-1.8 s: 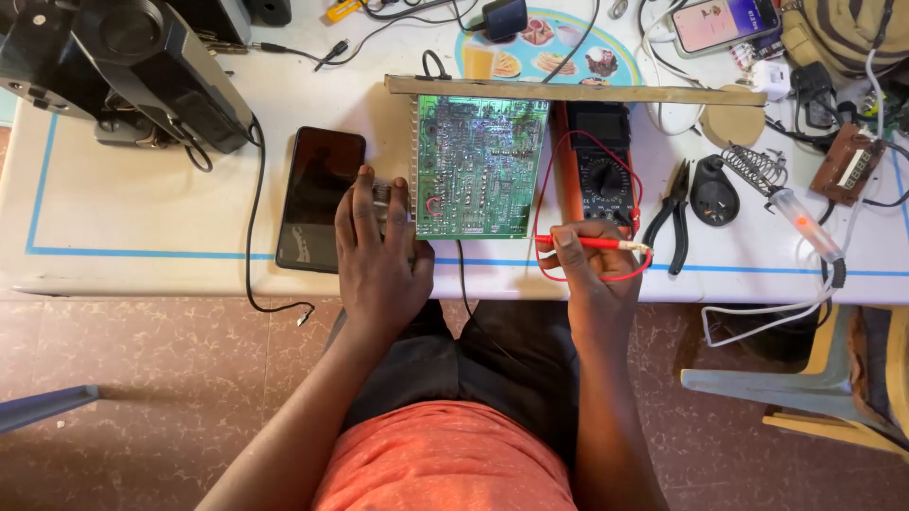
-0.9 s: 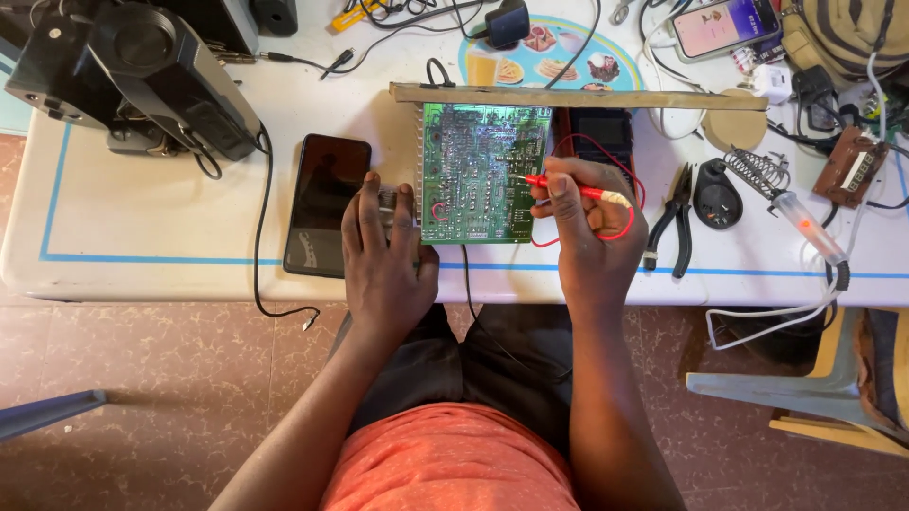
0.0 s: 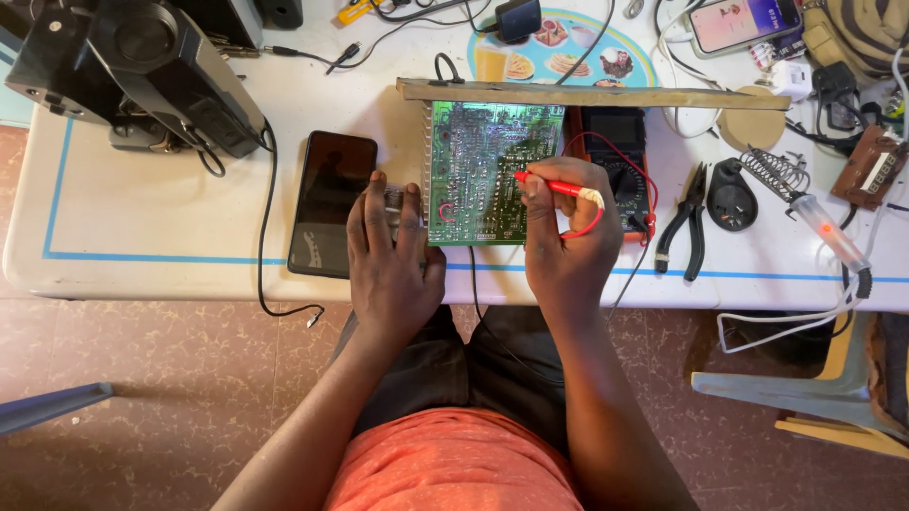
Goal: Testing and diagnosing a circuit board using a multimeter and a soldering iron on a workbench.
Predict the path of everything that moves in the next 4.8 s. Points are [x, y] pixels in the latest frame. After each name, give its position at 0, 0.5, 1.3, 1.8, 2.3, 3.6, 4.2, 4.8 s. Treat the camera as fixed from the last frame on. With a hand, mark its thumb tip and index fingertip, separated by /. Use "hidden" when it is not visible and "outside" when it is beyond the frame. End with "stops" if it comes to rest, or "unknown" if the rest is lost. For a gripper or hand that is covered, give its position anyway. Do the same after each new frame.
red multimeter probe: [555, 186] [571, 176] [564, 178] [561, 180] [573, 228] [539, 248] stops
soldering iron with clear handle: [822, 227] [822, 227] [822, 227] [822, 227] [822, 227] [866, 217] [626, 229] [629, 229]
right hand: [537, 178]/[538, 174] [552, 169]/[552, 167] [547, 170]/[546, 171] [542, 174]/[542, 172] [564, 235]/[594, 188] outside/[891, 315] [667, 232]/[655, 223] [665, 228]/[652, 220]

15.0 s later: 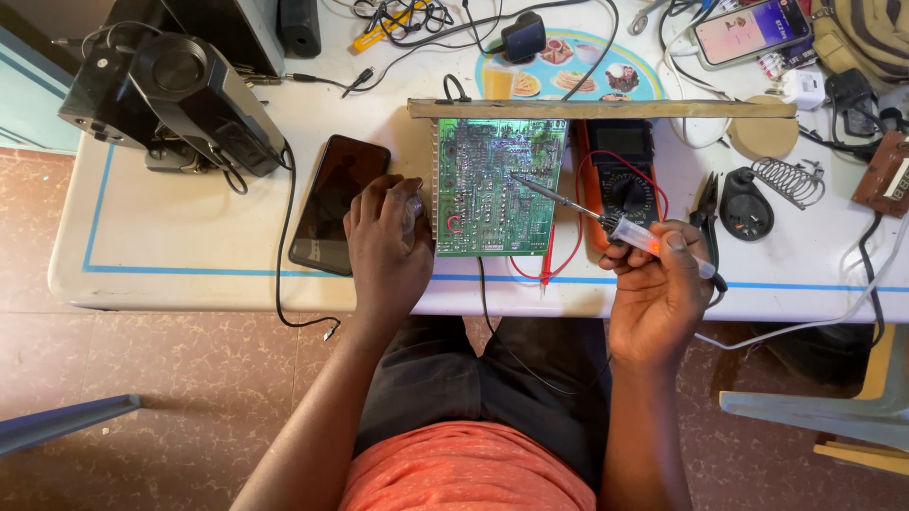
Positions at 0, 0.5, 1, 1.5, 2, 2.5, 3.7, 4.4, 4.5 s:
soldering iron with clear handle: [636, 236] [636, 235] [639, 235] [640, 237] [637, 236] [632, 236] [848, 287] [882, 248] [841, 245]
solder wire spool: [412, 213] [411, 212] [378, 210] [465, 209] [480, 206] [481, 208] [417, 237] stops
left hand: [423, 222]/[418, 183] [423, 222]/[418, 184] [391, 220]/[381, 185] [478, 209]/[477, 208] [488, 202]/[493, 190] [489, 201]/[493, 189] [427, 233]/[429, 194] stops
right hand: [673, 239]/[659, 228] [672, 239]/[658, 228] [682, 242]/[664, 231] [680, 244]/[663, 233] [676, 241]/[660, 232] [670, 239]/[654, 230] [885, 296]/[887, 313] [865, 217]/[877, 218] [813, 242]/[846, 226]

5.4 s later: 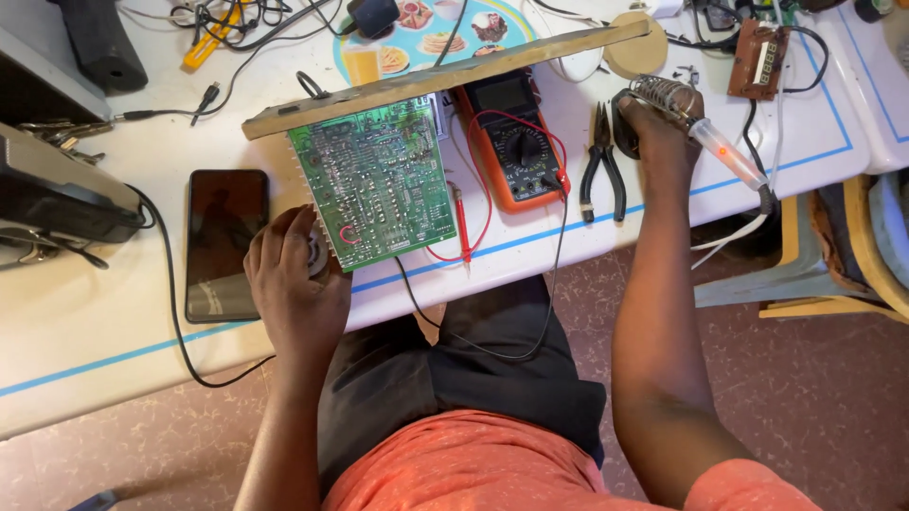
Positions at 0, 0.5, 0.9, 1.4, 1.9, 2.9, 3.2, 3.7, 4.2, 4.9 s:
red multimeter probe: [460, 224] [460, 224] [460, 224] [460, 224] [460, 224] [460, 224] [469, 225] [543, 247] [524, 347] [585, 248]
black multimeter probe: hidden hidden hidden hidden hidden hidden hidden hidden [434, 336] [288, 294]
solder wire spool: [315, 253] [316, 251] [313, 253] [302, 255] [303, 268] [278, 268] [270, 269] stops
left hand: [337, 253]/[312, 211] [332, 251]/[314, 209] [328, 254]/[311, 208] [327, 253]/[306, 210] [327, 257]/[308, 214] [301, 248]/[301, 227] [294, 294]/[320, 282] [443, 329]/[445, 326] [456, 381]/[428, 295] [305, 314]/[332, 286]
right hand: [606, 89]/[648, 103] [629, 99]/[673, 83] [634, 122]/[643, 104] [590, 175]/[606, 140] [615, 188]/[641, 175] [490, 238]/[480, 213] [453, 243]/[460, 224] [499, 247]/[491, 243] [466, 391]/[462, 407] [536, 233]/[524, 203]

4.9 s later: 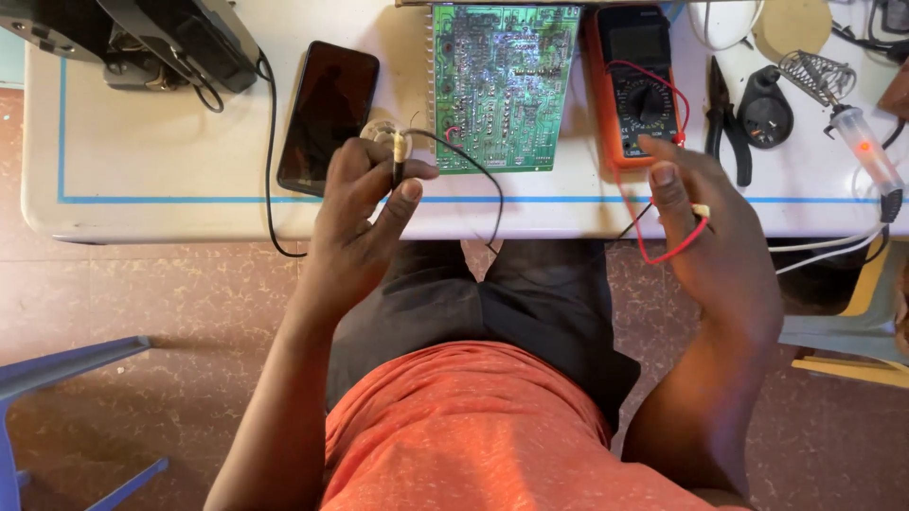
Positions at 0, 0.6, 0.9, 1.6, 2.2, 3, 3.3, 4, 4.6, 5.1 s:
red multimeter probe: [687, 209] [587, 109] [559, 125] [646, 114] [613, 122] [565, 137] stops
black multimeter probe: [399, 163] [398, 134] [409, 117] [430, 129] [451, 134] [463, 124] stops
left hand: [413, 184]/[436, 171] [436, 99]/[416, 99] [458, 96]/[443, 94] [477, 104]/[465, 101] [505, 106]/[492, 98] [512, 99]/[505, 99] stops
right hand: [661, 167]/[643, 143] [557, 104]/[562, 91] [533, 112]/[551, 114] [636, 95]/[628, 83] [608, 113]/[593, 99] [547, 124]/[557, 114] stops

